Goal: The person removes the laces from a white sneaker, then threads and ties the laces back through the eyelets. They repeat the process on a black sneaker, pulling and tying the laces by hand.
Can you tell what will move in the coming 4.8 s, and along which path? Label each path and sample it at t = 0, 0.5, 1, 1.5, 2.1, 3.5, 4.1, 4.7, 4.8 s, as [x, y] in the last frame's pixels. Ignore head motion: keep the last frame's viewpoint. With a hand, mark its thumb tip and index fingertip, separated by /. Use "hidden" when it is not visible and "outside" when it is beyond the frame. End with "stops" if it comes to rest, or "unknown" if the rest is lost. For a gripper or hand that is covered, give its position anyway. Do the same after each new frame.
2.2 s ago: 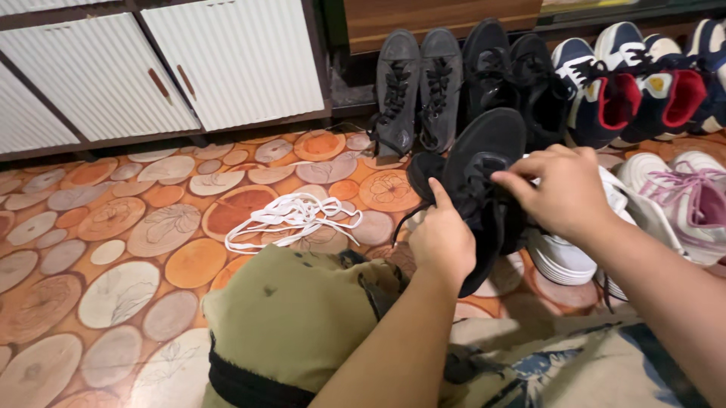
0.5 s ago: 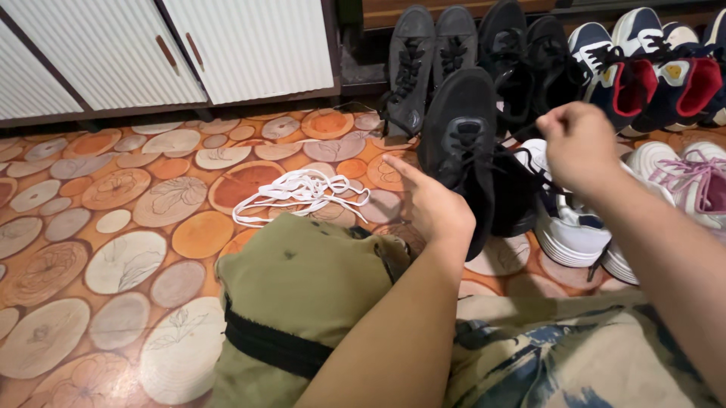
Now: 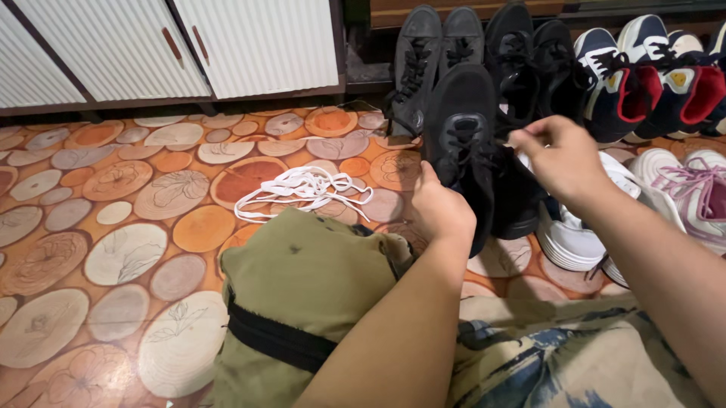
black sneaker: [463, 151] [461, 153] [428, 165] [451, 125] [439, 122] [487, 98] [510, 109] [504, 128] [510, 133]
black shoelace: [490, 145] [489, 149] [520, 179] [456, 125] [426, 104] [451, 98] [464, 127] [415, 139] [449, 124]
left hand: [436, 187]/[424, 161] [438, 187]/[424, 164] [420, 196]/[392, 177] [438, 170]/[420, 116] [433, 96]/[416, 118] [378, 92]/[389, 89] [356, 71]/[395, 48] [280, 72]/[349, 70] [303, 87]/[362, 102]
right hand: [519, 136]/[523, 141] [537, 123]/[529, 146] [564, 105]/[548, 129] [476, 168]/[487, 154] [481, 142]/[480, 120] [551, 116]/[561, 100] [579, 126]/[594, 111] [577, 150]/[586, 135] [575, 152]/[588, 138]

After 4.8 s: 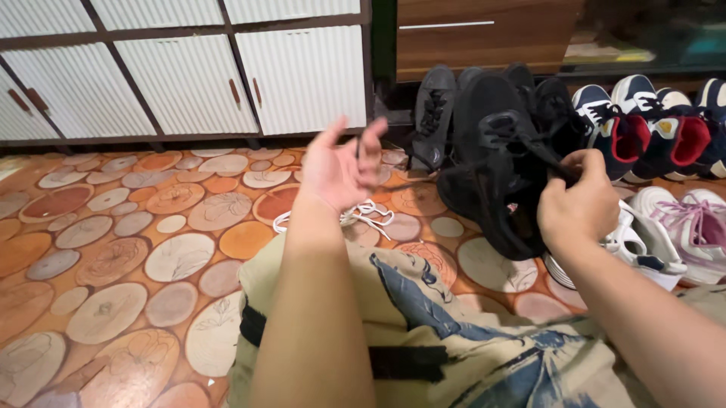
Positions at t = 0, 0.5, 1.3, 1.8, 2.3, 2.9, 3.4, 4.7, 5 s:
black sneaker: [505, 159] [475, 149] [504, 161] [461, 159] [481, 160] [478, 174] [497, 184] [499, 202] [499, 202]
black shoelace: [454, 150] [471, 132] [506, 134] [455, 144] [488, 144] [489, 158] [500, 169] [500, 182] [488, 175]
left hand: [341, 118]/[385, 131] [486, 164]/[470, 157] [486, 182]/[432, 171] [456, 198]/[407, 179] [453, 198]/[422, 173] [467, 213]/[436, 191] [492, 211]/[453, 184] [490, 189]/[484, 188] [481, 165]/[484, 169]
right hand: [557, 175]/[567, 164] [519, 171]/[529, 166] [544, 179]/[559, 179] [495, 171]/[524, 150] [499, 153]/[506, 152] [489, 181]/[503, 170] [516, 201]/[521, 195] [528, 221]/[543, 189] [521, 222]/[537, 191]

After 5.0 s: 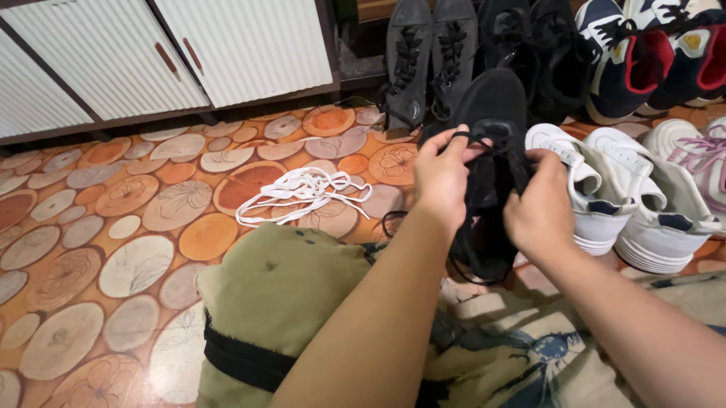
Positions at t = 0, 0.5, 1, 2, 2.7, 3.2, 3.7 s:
black shoelace: [474, 141] [473, 161] [437, 183] [430, 176] [421, 208] [393, 217] [407, 216]
left hand: [464, 130]/[469, 133] [430, 128]/[430, 137] [432, 108]/[433, 118] [398, 113]/[410, 117] [356, 120]/[307, 153] [495, 189]/[464, 181] [474, 176]/[432, 164]
right hand: [518, 193]/[535, 154] [520, 198]/[542, 160] [518, 194]/[540, 158] [522, 183]/[538, 166] [518, 178]/[534, 167] [498, 182]/[505, 144] [492, 157]/[494, 153]

